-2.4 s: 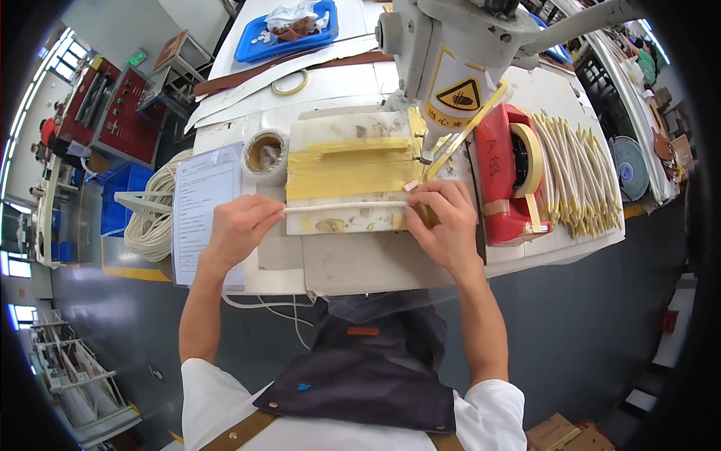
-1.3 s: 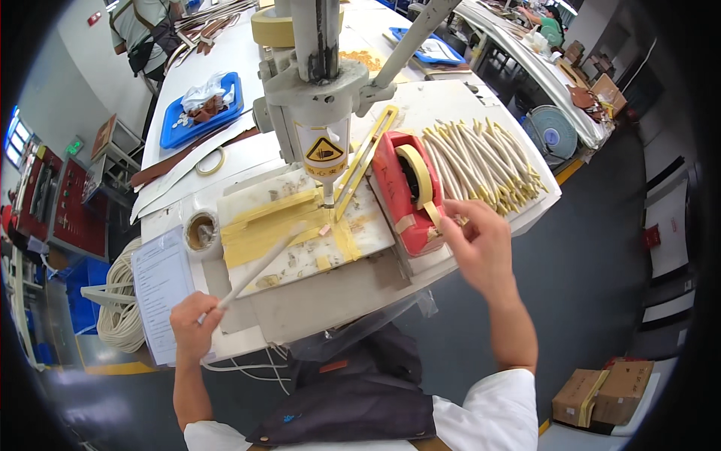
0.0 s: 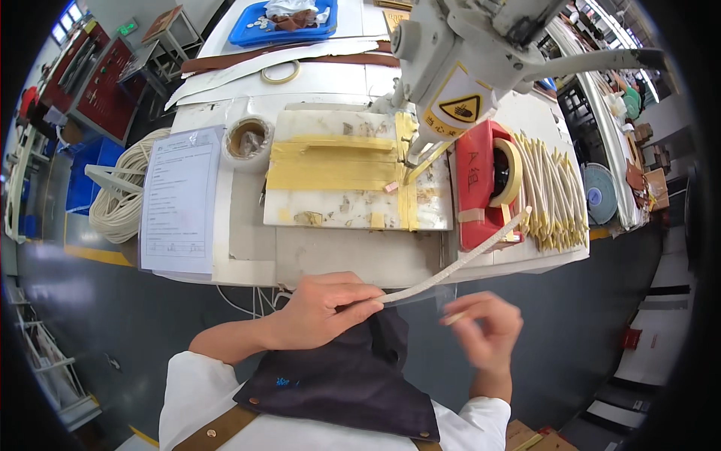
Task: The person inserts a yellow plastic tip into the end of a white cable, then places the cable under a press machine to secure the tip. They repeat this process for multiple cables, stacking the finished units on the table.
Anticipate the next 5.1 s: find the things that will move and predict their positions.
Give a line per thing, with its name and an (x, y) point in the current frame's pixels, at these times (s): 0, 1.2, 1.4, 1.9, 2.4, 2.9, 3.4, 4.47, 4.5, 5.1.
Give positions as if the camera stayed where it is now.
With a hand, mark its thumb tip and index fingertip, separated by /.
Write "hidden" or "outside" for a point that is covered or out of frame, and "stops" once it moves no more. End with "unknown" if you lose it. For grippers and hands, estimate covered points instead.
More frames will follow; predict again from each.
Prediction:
short white cord piece with yellow tips: (462, 262) (468, 284) (474, 283) (471, 281) (474, 297) (466, 325) (455, 290) (436, 263) (434, 260) (418, 178)
long white cord: (282, 297) (291, 297) (291, 298) (292, 298) (294, 307) (294, 300) (287, 300) (266, 302) stops
small strip of yellow tape: (453, 319) (391, 328) (392, 329) (395, 325) (404, 332) (409, 329) (391, 316) (364, 286) (359, 284) (351, 200)
left hand: (374, 309)/(380, 299) (385, 326)/(388, 320) (395, 329)/(388, 325) (392, 335)/(389, 322) (395, 338)/(397, 346) (387, 337)/(391, 322) (372, 323)/(381, 305) (360, 292)/(361, 283) (357, 290)/(359, 281) (341, 213)/(347, 201)
right hand: (453, 316)/(459, 319) (391, 331)/(410, 324) (396, 334)/(411, 324) (408, 320)/(416, 315) (405, 315)/(410, 314) (399, 319)/(411, 276) (394, 327)/(394, 309) (427, 267)/(417, 254) (423, 264)/(413, 251) (425, 171)/(434, 156)

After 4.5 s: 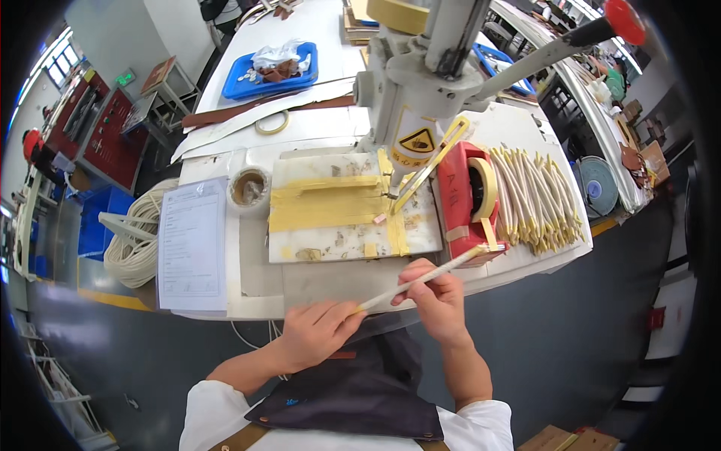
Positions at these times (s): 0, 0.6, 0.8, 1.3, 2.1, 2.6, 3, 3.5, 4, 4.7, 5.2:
short white cord piece with yellow tips: (424, 278) (403, 206) (401, 198) (397, 203) (395, 208) (394, 206) (396, 204) (412, 186) (404, 191) (404, 188) (414, 185)
long white cord: (276, 329) (278, 332) (277, 335) (282, 324) (274, 346) (292, 319) (296, 314) (296, 314) (296, 314) (360, 224) (344, 262)
press lever with red knob: (552, 52) (552, 52) (552, 52) (552, 52) (552, 52) (552, 52) (552, 52) (552, 52) (557, 84) (538, 57) (538, 54)
small strip of yellow tape: (359, 309) (344, 235) hidden hidden hidden hidden hidden hidden hidden hidden hidden
left hand: (357, 314)/(358, 306) (336, 248)/(340, 236) (344, 237)/(345, 228) (349, 245)/(355, 231) (361, 240)/(369, 225) (367, 232)/(373, 222) (366, 232)/(371, 221) (364, 232)/(369, 224) (364, 233)/(369, 223) (361, 231)/(360, 217) (342, 281)/(340, 267)
right hand: (413, 284)/(402, 274) (410, 199)/(418, 184) (410, 184)/(421, 172) (410, 186)/(416, 182) (412, 186)/(413, 184) (410, 188)/(414, 178) (412, 186)/(415, 176) (487, 184)/(497, 150) unknown

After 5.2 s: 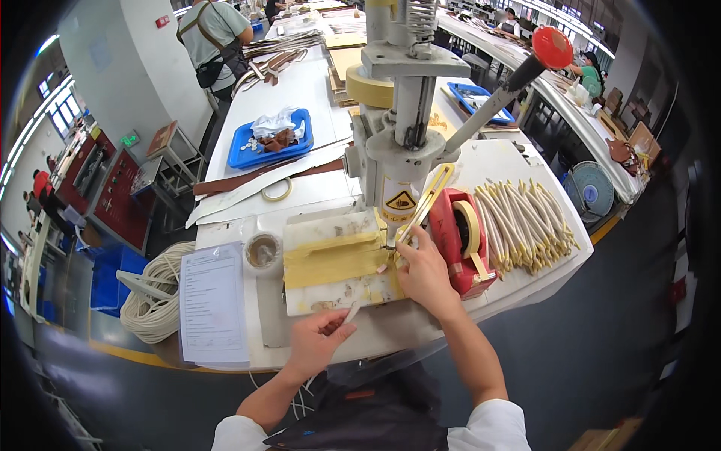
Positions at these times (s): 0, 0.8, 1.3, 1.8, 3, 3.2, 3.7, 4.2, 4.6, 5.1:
short white cord piece with yellow tips: (408, 235) (424, 260) (574, 214) (494, 234) (485, 235) stops
long white cord: (353, 310) (363, 313) (344, 313) (343, 319) (359, 350) (366, 355) (363, 338) (334, 364) (353, 379) (362, 386)
left hand: (352, 327)/(349, 315) (364, 327)/(360, 318) (349, 325)/(344, 319) (344, 334)/(343, 329) (362, 356)/(363, 348) (366, 367)/(368, 358) (361, 349)/(362, 341) (338, 372)/(337, 364) (356, 386)/(355, 378) (364, 392)/(364, 386)
right hand: (404, 266)/(398, 247) (436, 277)/(439, 268) (568, 250)/(573, 251) (506, 249)/(509, 246) outside outside (331, 444)/(299, 435) (441, 397)/(442, 399) outside (437, 437)/(442, 439)

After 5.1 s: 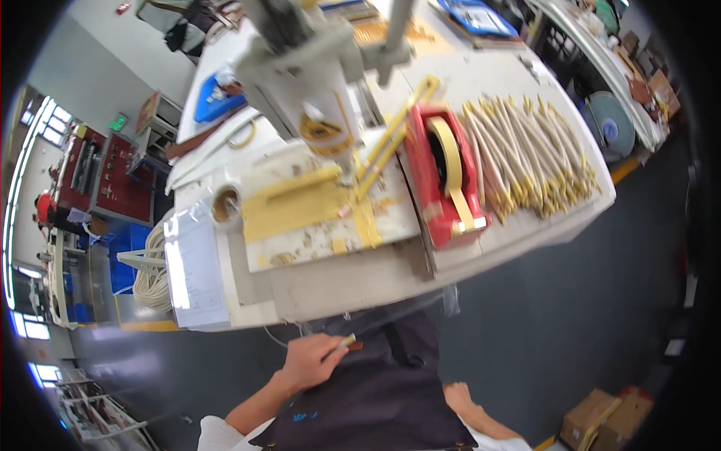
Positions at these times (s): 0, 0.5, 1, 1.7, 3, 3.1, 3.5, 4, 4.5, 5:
long white cord: (342, 343) (337, 347) (333, 320) (322, 301) (296, 234) (295, 235) (297, 233) (302, 233) (377, 280) (409, 264)
small strip of yellow tape: hidden hidden hidden hidden (461, 210) (461, 210) (461, 210) (461, 210) (468, 208) (481, 269)
left hand: (345, 350)/(345, 343) (342, 355)/(338, 346) (336, 327)/(335, 318) (308, 310)/(314, 294) (251, 257)/(251, 248) (250, 258)/(251, 251) (247, 255)/(247, 251) (243, 254)/(243, 251) (308, 314)/(317, 319) (332, 309)/(345, 316)
right hand: (435, 394)/(441, 395) (444, 371)/(445, 368) (379, 362)/(368, 351) (329, 302)/(326, 290) (358, 229)/(359, 221) (360, 230)/(359, 222) (358, 229)/(357, 221) (373, 264)/(372, 248) (468, 203)/(470, 215) (486, 254)/(480, 259)

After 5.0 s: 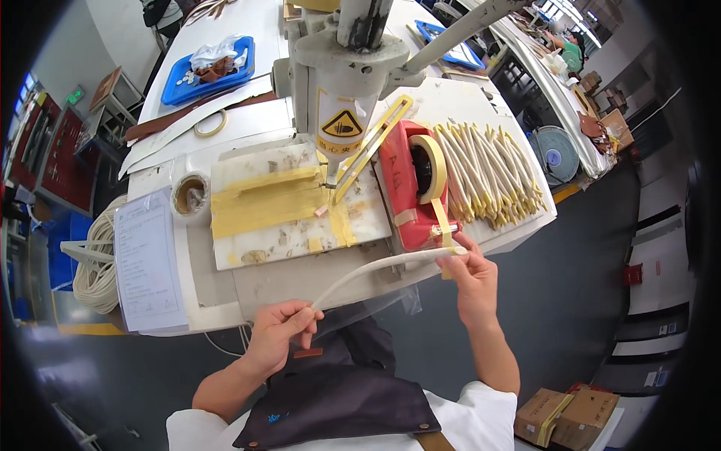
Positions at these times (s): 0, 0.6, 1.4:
long white cord: (381, 264) (413, 283) (400, 297)
small strip of yellow tape: (446, 268) (359, 341) (352, 331)
left hand: (307, 308)/(318, 316) (345, 319)/(352, 315) (347, 336)/(349, 327)
right hand: (449, 255)/(443, 261) (363, 336)/(379, 336) (356, 331)/(374, 333)

